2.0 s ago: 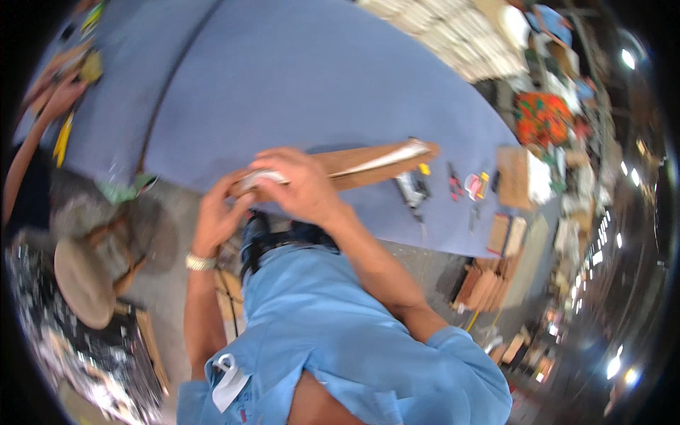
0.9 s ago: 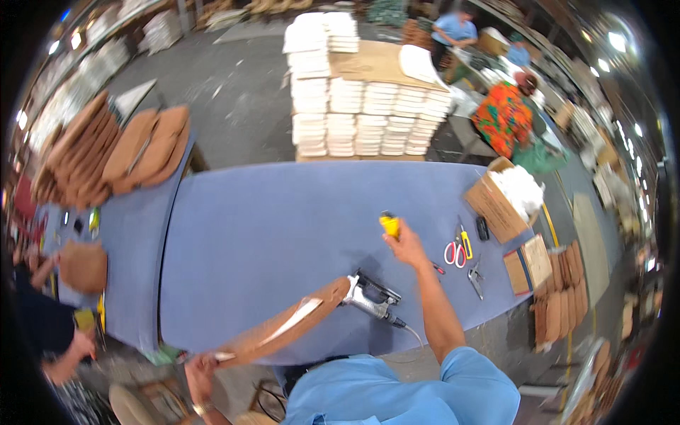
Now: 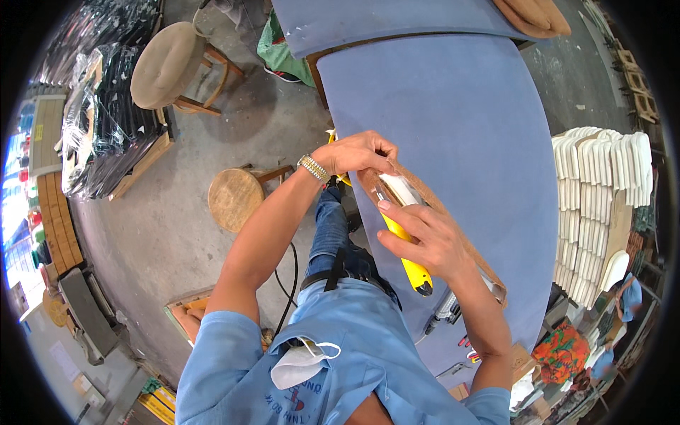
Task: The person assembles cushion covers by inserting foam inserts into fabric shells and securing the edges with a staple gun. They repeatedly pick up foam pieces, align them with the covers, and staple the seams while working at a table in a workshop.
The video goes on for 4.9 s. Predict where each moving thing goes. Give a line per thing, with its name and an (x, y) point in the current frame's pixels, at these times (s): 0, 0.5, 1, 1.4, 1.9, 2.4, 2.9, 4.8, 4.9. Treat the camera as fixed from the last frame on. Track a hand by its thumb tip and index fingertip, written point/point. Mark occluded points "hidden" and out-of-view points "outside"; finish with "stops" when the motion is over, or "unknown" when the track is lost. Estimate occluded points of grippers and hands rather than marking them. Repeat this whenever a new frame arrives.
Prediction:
brown fabric-covered cushion: (433, 218) (438, 221) (442, 223) (442, 222) (441, 222) (445, 226) (435, 231) (422, 259) (418, 256)
yellow utility knife: (405, 251) (405, 239) (406, 238) (403, 237) (406, 238) (412, 245) (515, 291) (486, 287) (486, 287)
left hand: (394, 175)/(382, 174) (393, 175)/(383, 177) (393, 173)/(383, 176) (391, 172)/(379, 175) (387, 172)/(377, 175) (388, 170)/(381, 174) (369, 165)/(377, 147) (370, 183)/(375, 171) (365, 183)/(371, 170)
right hand: (395, 242)/(387, 237) (391, 233)/(389, 229) (391, 231)/(388, 224) (389, 229)/(388, 226) (391, 232)/(390, 229) (398, 237)/(395, 234) (505, 286)/(511, 289) (383, 197)/(386, 176) (379, 191)/(380, 176)

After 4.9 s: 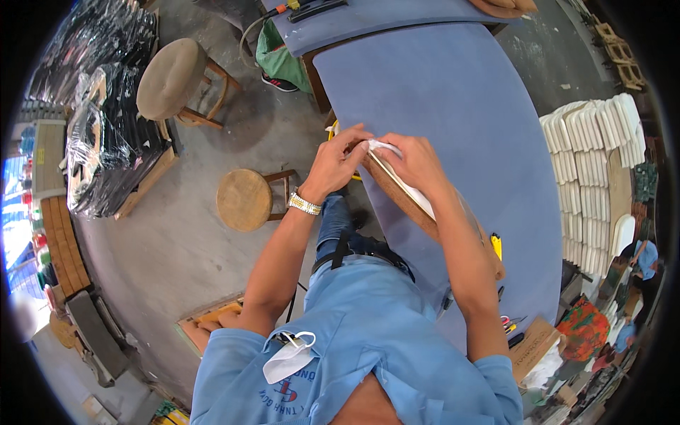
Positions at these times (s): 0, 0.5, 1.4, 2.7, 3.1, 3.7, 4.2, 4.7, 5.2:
brown fabric-covered cushion: (423, 210) (425, 205) (400, 146) (421, 157) (418, 156) (427, 160) (413, 155) (415, 153) (408, 153)
left hand: (364, 146)/(368, 136) (378, 139)/(374, 116) (337, 121)/(338, 107) (339, 107)/(336, 101) (341, 109)/(335, 105) (338, 105)/(340, 96) (342, 108)/(340, 98) (343, 108)/(340, 98) (340, 118)/(338, 102)
right hand: (378, 152)/(377, 141) (389, 134)/(386, 129) (347, 128)/(342, 112) (348, 110)/(352, 101) (346, 109)/(353, 104) (345, 109)/(353, 102) (349, 109)/(353, 106) (350, 107)/(355, 106) (349, 116)/(352, 109)

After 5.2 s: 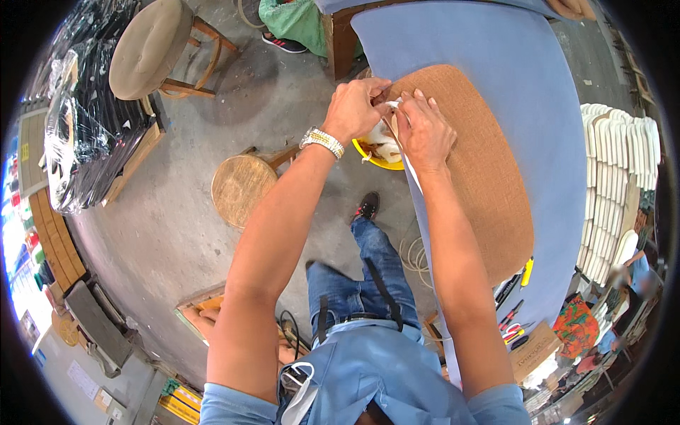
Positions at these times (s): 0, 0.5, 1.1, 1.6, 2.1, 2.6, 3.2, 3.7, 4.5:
brown fabric-covered cushion: (473, 170) (474, 161) (453, 166) (490, 156) (518, 184) (514, 205) (502, 192) (535, 171) (623, 284)
left hand: (386, 107)/(383, 82) (393, 114)/(393, 84) (392, 78)/(395, 98) (420, 103)/(412, 78) (476, 203)/(493, 146) (549, 221)/(549, 205) (533, 170)/(519, 164) (546, 179)/(532, 155) unknown
right hand: (401, 106)/(405, 97) (409, 114)/(411, 108) (437, 243)/(436, 232) (545, 240)/(534, 218) (566, 206)/(559, 194) (555, 225)/(550, 208) (532, 215)/(529, 194) (547, 172)/(529, 160) (641, 311)/(653, 238)

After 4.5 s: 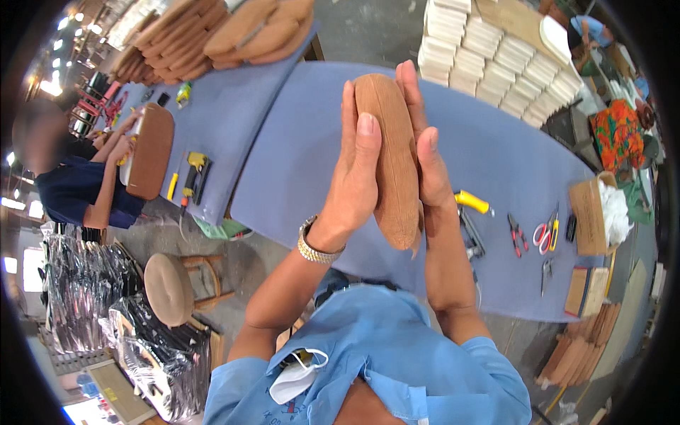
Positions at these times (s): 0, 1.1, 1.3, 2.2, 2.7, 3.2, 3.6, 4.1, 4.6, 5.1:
brown fabric-covered cushion: (391, 159) (415, 115) (393, 108) (354, 89) (368, 104) (377, 102) (407, 123) (418, 113) (378, 102) (333, 134)
left hand: (347, 113)/(353, 94) (393, 70)/(396, 42) (367, 63)/(382, 40) (318, 55)/(336, 43) (326, 55)/(341, 42) (345, 56)/(356, 45) (391, 81)/(386, 78) (415, 91)/(398, 75) (344, 76)/(339, 70) (298, 100)/(296, 99)
right hand: (426, 127)/(386, 81) (424, 52)/(407, 46) (396, 40)/(380, 38) (361, 89)/(365, 72) (376, 85)/(373, 74) (372, 102)/(385, 64) (432, 128)/(433, 90) (483, 71)/(456, 69) (429, 55)/(404, 53) (340, 90)/(330, 86)

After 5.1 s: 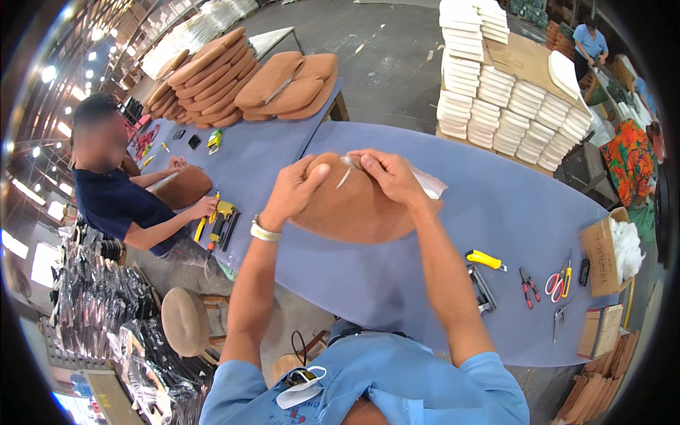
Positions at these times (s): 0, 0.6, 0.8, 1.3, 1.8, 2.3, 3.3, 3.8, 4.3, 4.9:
brown fabric-covered cushion: (356, 202) (356, 254) (375, 267) (375, 257) (373, 250) (377, 249) (366, 296) (383, 300) (397, 293) (391, 291)
left hand: (326, 170)/(323, 166) (380, 167)/(365, 181) (388, 202)/(382, 198) (393, 208)/(397, 197) (388, 224)/(391, 208) (394, 230)/(391, 211) (335, 304)/(336, 307) (419, 296)/(433, 252) (417, 288)/(416, 261) (423, 288)/(420, 261)
right hand: (363, 162)/(355, 156) (385, 224)/(390, 224) (404, 249)/(415, 240) (375, 270)/(393, 248) (378, 254)/(391, 235) (403, 242)/(412, 227) (424, 242)/(423, 233) (425, 273)/(437, 259) (431, 279)/(436, 258) (433, 280)/(427, 267)

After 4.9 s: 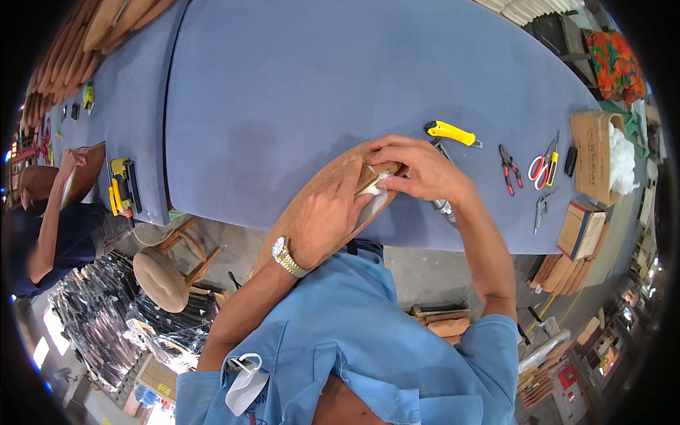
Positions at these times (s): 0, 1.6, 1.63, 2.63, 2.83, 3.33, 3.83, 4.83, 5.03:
brown fabric-covered cushion: (324, 212) (339, 215) (339, 211) (346, 207) (346, 207) (348, 205) (346, 202) (346, 210) (347, 211)
silver pneumatic staple gun: (444, 181) (439, 208) (434, 204) (412, 215) (409, 218) (412, 220) (406, 219) (431, 221) (416, 214)
left hand: (369, 198)/(357, 158) (369, 196)/(378, 165) (368, 195)/(377, 164) (352, 195)/(376, 159) (351, 197)/(378, 161) (352, 193)/(374, 165) (350, 194)/(374, 165) (357, 197)/(363, 148) (354, 193)/(355, 147)
right hand: (382, 184)/(370, 163) (427, 219)/(434, 191) (420, 222)/(428, 191) (394, 224)/(402, 208) (393, 228)/(403, 210) (394, 229)/(405, 209) (389, 228)/(399, 209) (412, 229)/(420, 210) (406, 232)/(413, 203)

